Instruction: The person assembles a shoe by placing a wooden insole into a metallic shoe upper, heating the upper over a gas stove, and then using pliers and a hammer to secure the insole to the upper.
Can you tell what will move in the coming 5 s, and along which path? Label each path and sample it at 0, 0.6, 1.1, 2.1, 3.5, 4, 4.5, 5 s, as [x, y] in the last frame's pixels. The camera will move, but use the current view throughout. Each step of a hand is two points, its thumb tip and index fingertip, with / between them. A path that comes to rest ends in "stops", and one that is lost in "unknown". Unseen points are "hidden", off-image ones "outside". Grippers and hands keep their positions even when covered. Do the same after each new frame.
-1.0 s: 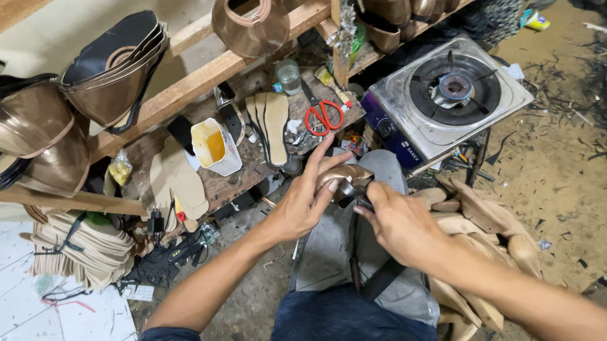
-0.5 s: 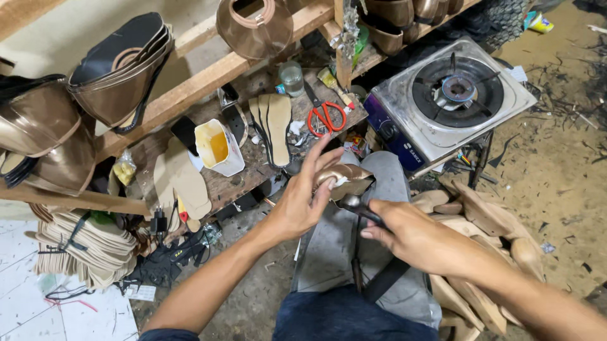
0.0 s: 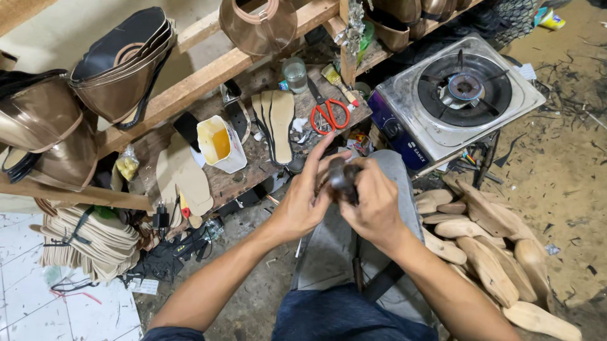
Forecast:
bronze metallic shoe on a last: [336, 170] [349, 182] [345, 185] [345, 185] [342, 183] [359, 219] [366, 219] [368, 220]
black-handled lasting pliers: [345, 184] [367, 212] [378, 210] [353, 222] [328, 288] [339, 298] stops
cobbler's hammer with curved head: [378, 283] [378, 283] [378, 283] [378, 283] [378, 283] [385, 300] [435, 266] [411, 218]
left hand: [329, 188]/[331, 132] [337, 193]/[335, 144] [332, 188]/[330, 142] [330, 194]/[329, 151] [325, 192]/[331, 161] [377, 168]/[377, 171] [357, 150]/[385, 177] [356, 148]/[382, 177]
right hand: [342, 186]/[353, 174] [364, 237]/[359, 220] [372, 222]/[370, 214] [340, 223]/[356, 216] [333, 299]/[333, 281] [409, 300]/[389, 286] [446, 288]/[446, 254] [400, 230]/[408, 230]

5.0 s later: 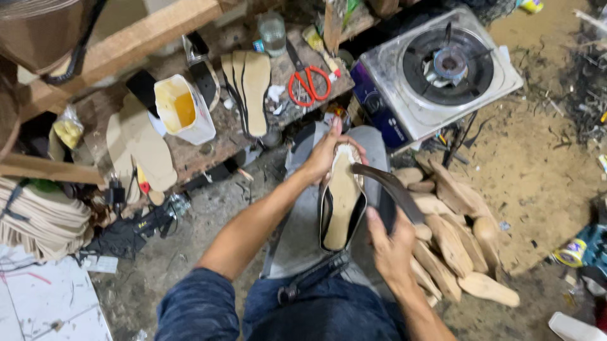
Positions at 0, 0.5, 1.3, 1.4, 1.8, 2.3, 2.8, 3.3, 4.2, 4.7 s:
cobbler's hammer with curved head: [391, 199] [403, 222] [476, 185] [505, 245] [398, 188] [394, 208] [427, 202] [423, 202] [399, 175] [446, 218]
left hand: [334, 121]/[359, 153] [337, 126]/[362, 155] [326, 134]/[367, 158] [335, 133]/[369, 158] [336, 135]/[367, 156] [333, 136]/[365, 160] [328, 143]/[356, 152] [330, 145]/[355, 154] [332, 138]/[366, 156] [330, 139]/[364, 162]
right hand: [375, 209]/[383, 208] [370, 212]/[379, 204] [425, 191]/[421, 188] [456, 240]/[435, 208] [373, 198]/[371, 198] [378, 216]/[380, 221] [415, 212]/[400, 221] [403, 210]/[394, 225] [392, 187]/[391, 198] [387, 206]/[384, 184]

